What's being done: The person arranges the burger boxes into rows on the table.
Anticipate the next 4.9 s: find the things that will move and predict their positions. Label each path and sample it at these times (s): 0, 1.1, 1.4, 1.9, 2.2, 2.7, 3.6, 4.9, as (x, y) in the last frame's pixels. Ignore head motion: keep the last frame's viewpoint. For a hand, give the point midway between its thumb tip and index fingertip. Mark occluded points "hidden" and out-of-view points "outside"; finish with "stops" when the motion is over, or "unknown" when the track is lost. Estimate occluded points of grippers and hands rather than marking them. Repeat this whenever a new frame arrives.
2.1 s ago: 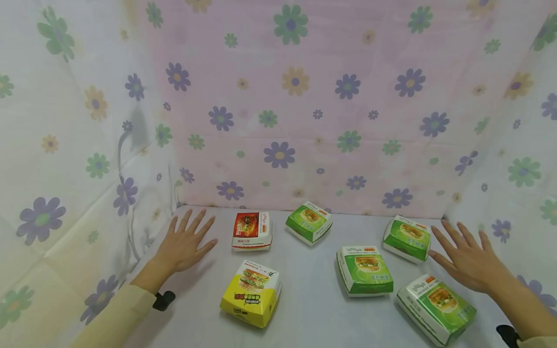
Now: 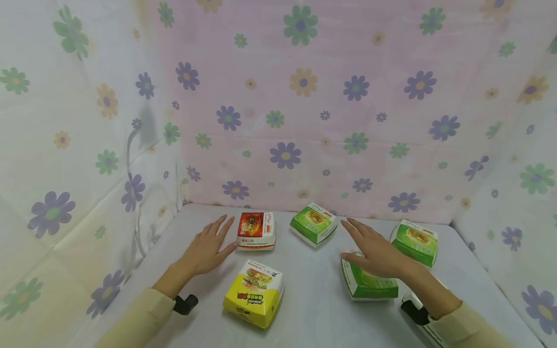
right hand: (335, 237) (294, 231) (284, 226) (271, 218) (266, 215) (263, 215) (262, 224) (264, 238)

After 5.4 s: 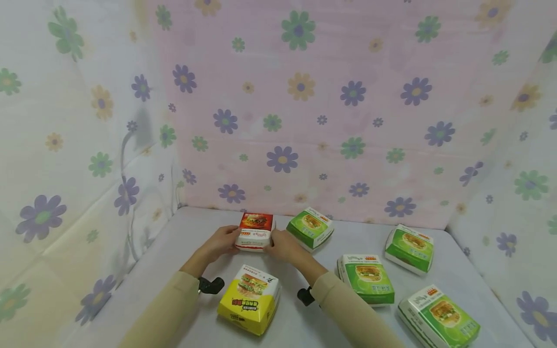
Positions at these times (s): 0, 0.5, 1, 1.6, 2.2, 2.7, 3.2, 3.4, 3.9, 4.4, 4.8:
red and white burger box: (255, 231) (255, 225) (254, 219) stops
left hand: (236, 229) (236, 223) (236, 217) (234, 217) (224, 219) (225, 239) (234, 271) (235, 275) (237, 276) (244, 268) (240, 262)
right hand: (262, 248) (261, 240) (260, 234) (259, 234) (264, 233) (266, 250) (264, 270) (262, 274) (264, 282) (268, 298) (271, 290)

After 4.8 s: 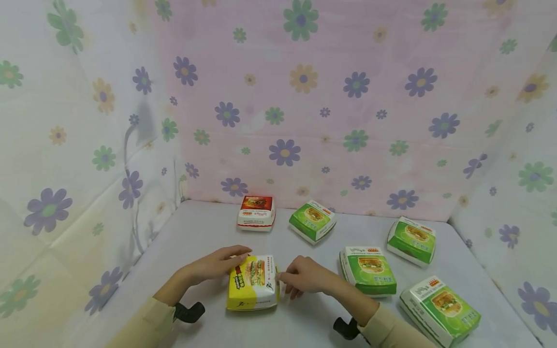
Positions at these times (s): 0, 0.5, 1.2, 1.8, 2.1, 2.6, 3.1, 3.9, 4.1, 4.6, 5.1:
yellow and white burger box: (252, 281) (252, 281) (252, 281) (253, 281) (253, 282) (254, 282) (253, 279) (253, 280) (252, 279) (250, 268) (246, 260)
left hand: (243, 255) (230, 263) (232, 264) (239, 257) (230, 258) (230, 272) (233, 262) (234, 261) (234, 260) (232, 248) (228, 242)
right hand: (275, 282) (263, 257) (263, 268) (268, 281) (271, 272) (261, 268) (267, 281) (266, 282) (266, 281) (263, 271) (258, 263)

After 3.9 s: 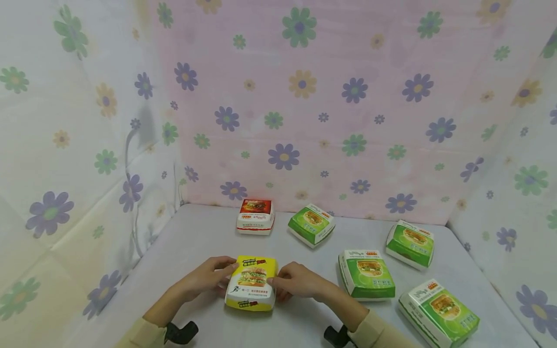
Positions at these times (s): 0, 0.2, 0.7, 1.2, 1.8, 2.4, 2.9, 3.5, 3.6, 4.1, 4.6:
yellow and white burger box: (252, 282) (251, 282) (248, 270) (245, 262) stops
left hand: (233, 264) (233, 263) (231, 251) (227, 245) (224, 245) (222, 245) (217, 243) (232, 239) (236, 238) (263, 226) (292, 221)
right hand: (265, 285) (265, 284) (262, 274) (257, 265) (253, 264) (255, 266) (262, 270) (280, 264) (285, 262) (311, 236) (322, 208)

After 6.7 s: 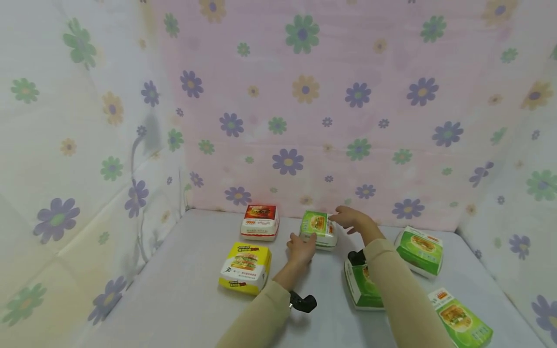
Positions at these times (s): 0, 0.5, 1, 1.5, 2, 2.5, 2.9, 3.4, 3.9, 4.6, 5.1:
left hand: (297, 234) (300, 234) (294, 226) (299, 228) (306, 235) (308, 236) (306, 237) (306, 237) (299, 234) (297, 235) (303, 250)
right hand: (328, 214) (325, 218) (328, 227) (330, 227) (327, 239) (326, 244) (325, 245) (325, 245) (316, 237) (325, 235) (343, 236)

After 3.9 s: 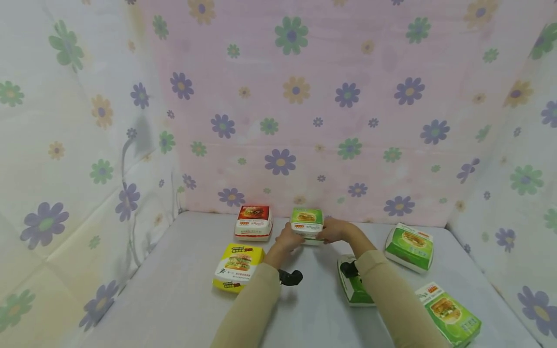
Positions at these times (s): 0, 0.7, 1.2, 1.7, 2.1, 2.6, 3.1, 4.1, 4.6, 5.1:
left hand: (293, 233) (291, 235) (297, 249) (299, 248) (294, 246) (319, 263) (337, 270) (331, 258) (330, 270) (333, 277)
right hand: (309, 236) (318, 233) (335, 235) (349, 246) (361, 253) (366, 260) (365, 262) (368, 278) (364, 254) (361, 257)

